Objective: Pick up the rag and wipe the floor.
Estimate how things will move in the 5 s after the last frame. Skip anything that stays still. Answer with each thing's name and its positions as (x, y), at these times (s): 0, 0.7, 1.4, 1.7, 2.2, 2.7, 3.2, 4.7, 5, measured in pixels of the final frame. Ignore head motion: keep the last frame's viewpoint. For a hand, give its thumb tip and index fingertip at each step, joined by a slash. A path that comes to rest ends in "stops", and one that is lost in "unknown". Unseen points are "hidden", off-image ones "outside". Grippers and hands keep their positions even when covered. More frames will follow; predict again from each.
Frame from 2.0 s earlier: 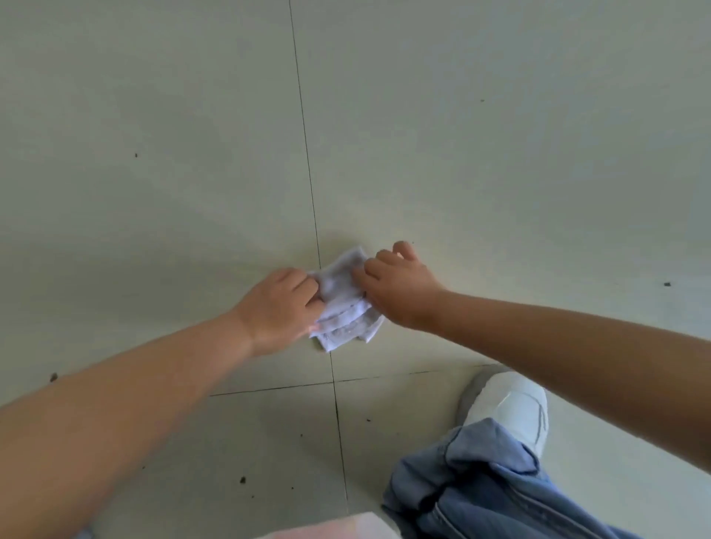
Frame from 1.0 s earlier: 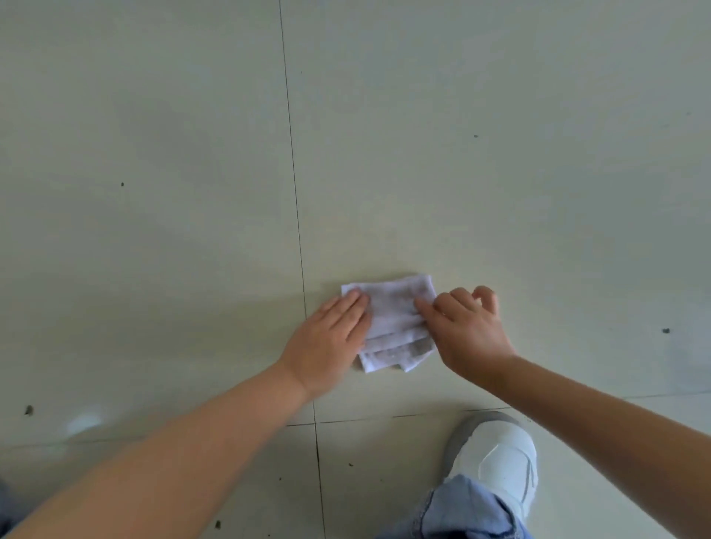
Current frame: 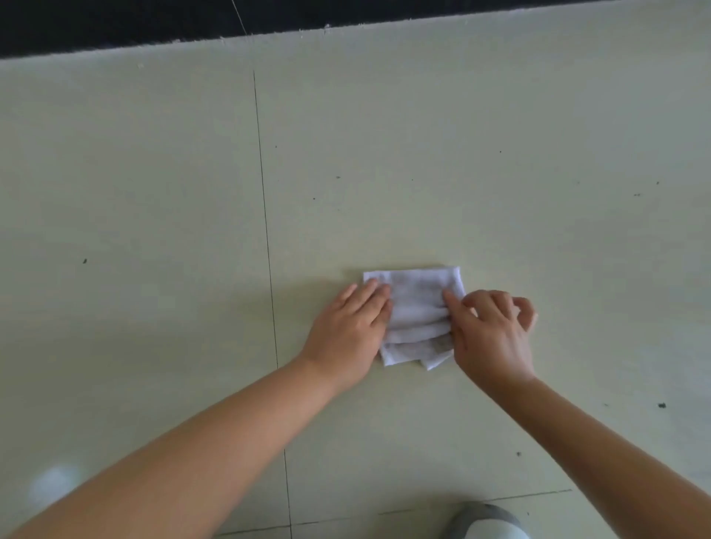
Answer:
white folded rag: (416, 315) (303, 271) (236, 180) (298, 302) (410, 262) (370, 321) (395, 384) (602, 456) (582, 349)
left hand: (370, 335)/(365, 328) (254, 287)/(252, 291) (191, 184)/(200, 180) (255, 319)/(255, 321) (378, 275)/(383, 244) (294, 362)/(313, 337) (361, 377)/(369, 367) (568, 461)/(580, 414) (551, 359)/(558, 316)
right hand: (462, 327)/(448, 306) (342, 298)/(341, 280) (271, 179)/(266, 160) (364, 341)/(341, 303) (451, 269)/(437, 239) (397, 358)/(389, 305) (436, 399)/(428, 388) (650, 507)/(634, 473) (647, 357)/(627, 326)

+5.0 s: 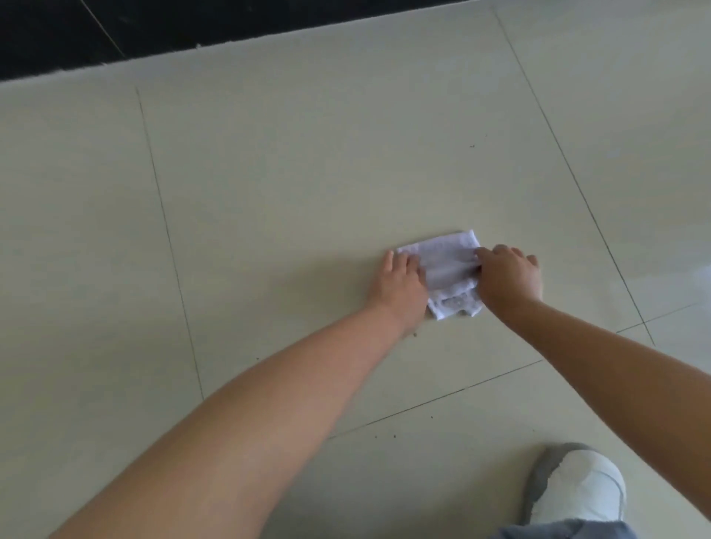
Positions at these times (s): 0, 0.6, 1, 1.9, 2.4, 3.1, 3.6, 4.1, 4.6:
white folded rag: (447, 272) (299, 378) (455, 346) (440, 302) (411, 145) (511, 160) (346, 185) (459, 236) (290, 301)
left hand: (419, 282)/(423, 249) (249, 378)/(233, 394) (407, 379)/(400, 388) (401, 319)/(385, 335) (389, 152)/(383, 140) (491, 167)/(483, 154) (318, 197)/(309, 209) (431, 251)/(415, 271) (254, 307)/(254, 312)
right hand: (492, 266)/(480, 249) (383, 426)/(368, 407) (520, 409)/(491, 378) (494, 349)/(479, 331) (439, 157)/(429, 134) (539, 165)/(523, 141) (373, 219)/(368, 193) (494, 241)/(481, 237) (337, 338)/(324, 319)

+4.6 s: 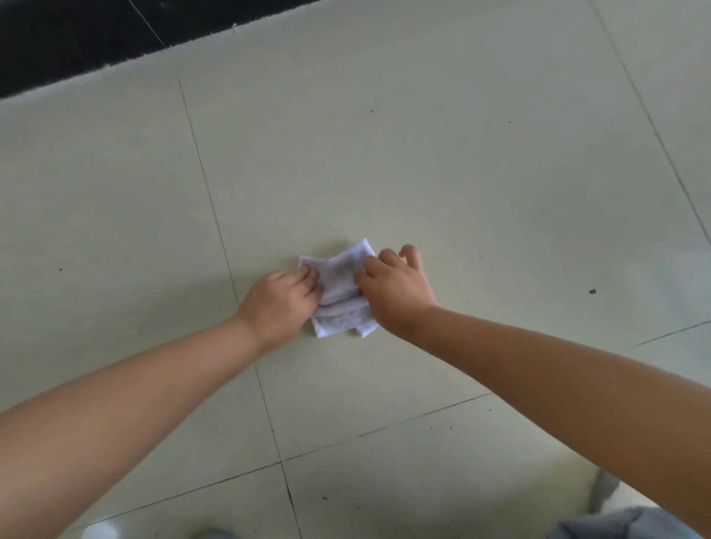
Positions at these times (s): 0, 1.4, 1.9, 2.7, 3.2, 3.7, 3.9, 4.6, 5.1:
white folded rag: (341, 290) (480, 254) outside (686, 208) outside (693, 170) outside outside outside
left hand: (307, 297)/(305, 302) (459, 255)/(465, 242) (675, 234)/(652, 239) (660, 199)/(636, 189) outside (678, 169)/(652, 179) outside/(690, 224) outside outside
right hand: (390, 327)/(376, 308) (534, 244)/(515, 248) outside outside outside outside/(710, 171) outside outside outside

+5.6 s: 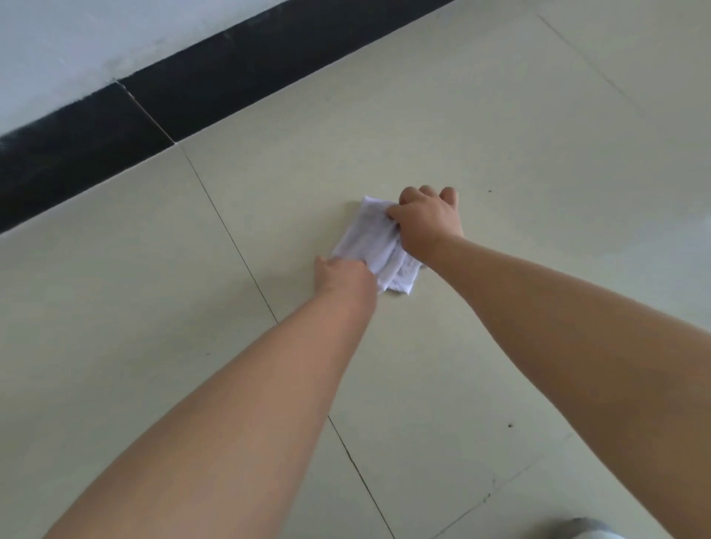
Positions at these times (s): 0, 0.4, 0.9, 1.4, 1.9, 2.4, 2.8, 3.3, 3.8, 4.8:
white folded rag: (377, 244) (331, 324) (382, 198) (332, 292) (279, 198) (208, 237) (126, 233) (58, 305) (198, 299) (430, 345)
left hand: (362, 278)/(360, 256) (287, 361)/(272, 359) (367, 221)/(349, 196) (305, 330)/(286, 313) (269, 226)/(251, 218) (197, 264)/(170, 248) (122, 263)/(107, 261) (43, 342)/(45, 339) (166, 336)/(167, 319) (386, 332)/(394, 326)
right hand: (407, 221)/(389, 214) (398, 326)/(387, 331) (416, 192)/(405, 175) (395, 316)/(378, 301) (314, 209)/(295, 175) (254, 245)/(245, 220) (162, 220)/(136, 194) (95, 288)/(69, 271) (261, 316)/(249, 305) (476, 349)/(461, 335)

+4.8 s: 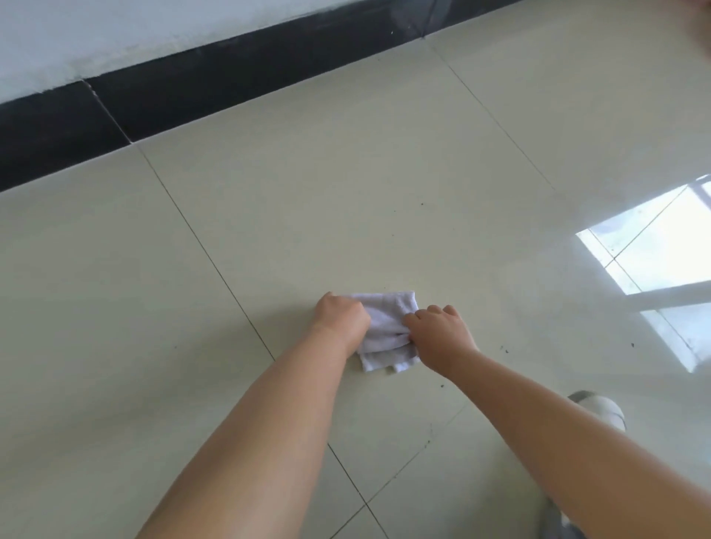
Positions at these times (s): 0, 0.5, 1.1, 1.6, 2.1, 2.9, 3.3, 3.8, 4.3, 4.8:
white folded rag: (383, 328) (458, 263) (386, 238) (414, 170) (369, 244) (439, 301) (528, 258) (409, 223) (572, 248) (452, 167)
left hand: (348, 318)/(353, 314) (426, 263)/(421, 251) (376, 264)/(345, 272) (414, 195)/(393, 175) (361, 283)/(325, 293) (422, 316)/(414, 322) (508, 283)/(499, 287) (389, 245)/(374, 256) (551, 263)/(536, 282) (438, 171)/(429, 169)
right hand: (418, 329)/(406, 320) (489, 254)/(471, 251) (426, 262)/(422, 244) (442, 161)/(425, 159) (415, 271)/(410, 255) (487, 322)/(473, 311) (555, 256)/(532, 248) (439, 227)/(428, 217) (601, 248)/(576, 241) (481, 171)/(471, 162)

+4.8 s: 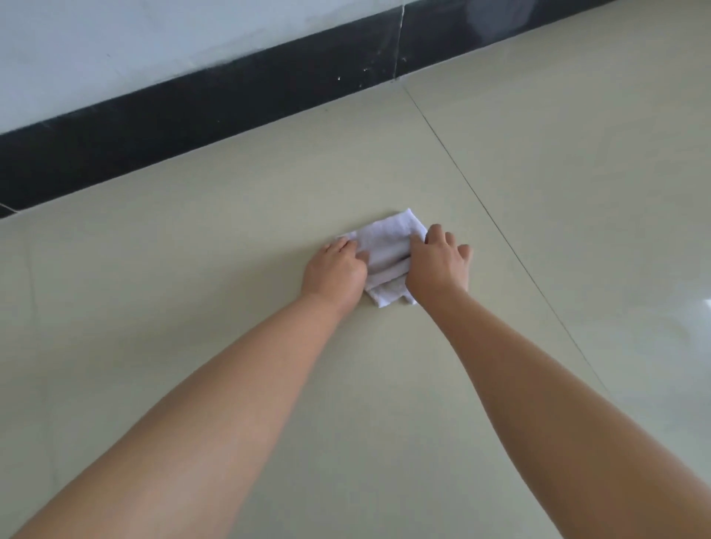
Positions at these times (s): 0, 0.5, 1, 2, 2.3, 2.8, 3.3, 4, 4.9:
white folded rag: (387, 255) (446, 235) (173, 313) hidden hidden hidden hidden hidden hidden
left hand: (360, 261)/(360, 252) (417, 231)/(412, 213) (138, 343)/(135, 341) unknown
right hand: (424, 265)/(418, 248) (481, 234)/(474, 220) (205, 312)/(204, 296) unknown

